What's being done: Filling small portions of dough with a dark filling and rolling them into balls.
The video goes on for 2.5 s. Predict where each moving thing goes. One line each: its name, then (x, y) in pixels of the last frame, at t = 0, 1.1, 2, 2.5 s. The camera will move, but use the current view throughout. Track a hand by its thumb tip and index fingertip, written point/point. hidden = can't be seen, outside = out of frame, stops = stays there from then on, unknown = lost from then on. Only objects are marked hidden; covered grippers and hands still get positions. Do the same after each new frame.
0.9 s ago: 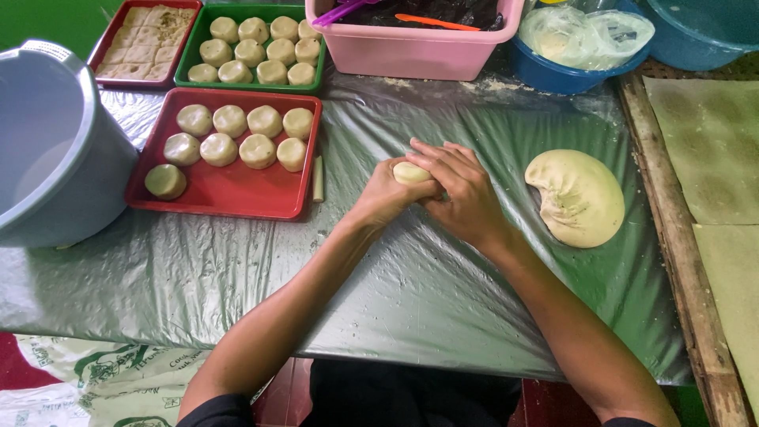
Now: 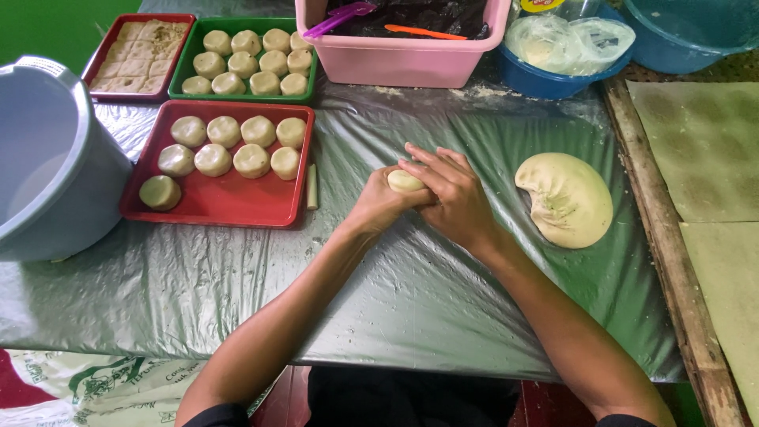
small dough ball: (404, 181) (401, 182) (424, 165) (419, 171)
left hand: (440, 198)/(426, 184) (437, 196)/(420, 184) (416, 153)/(429, 153) (428, 161)/(428, 164)
right hand: (406, 190)/(398, 162) (396, 198)/(390, 162) (423, 159)/(413, 140) (406, 189)/(410, 147)

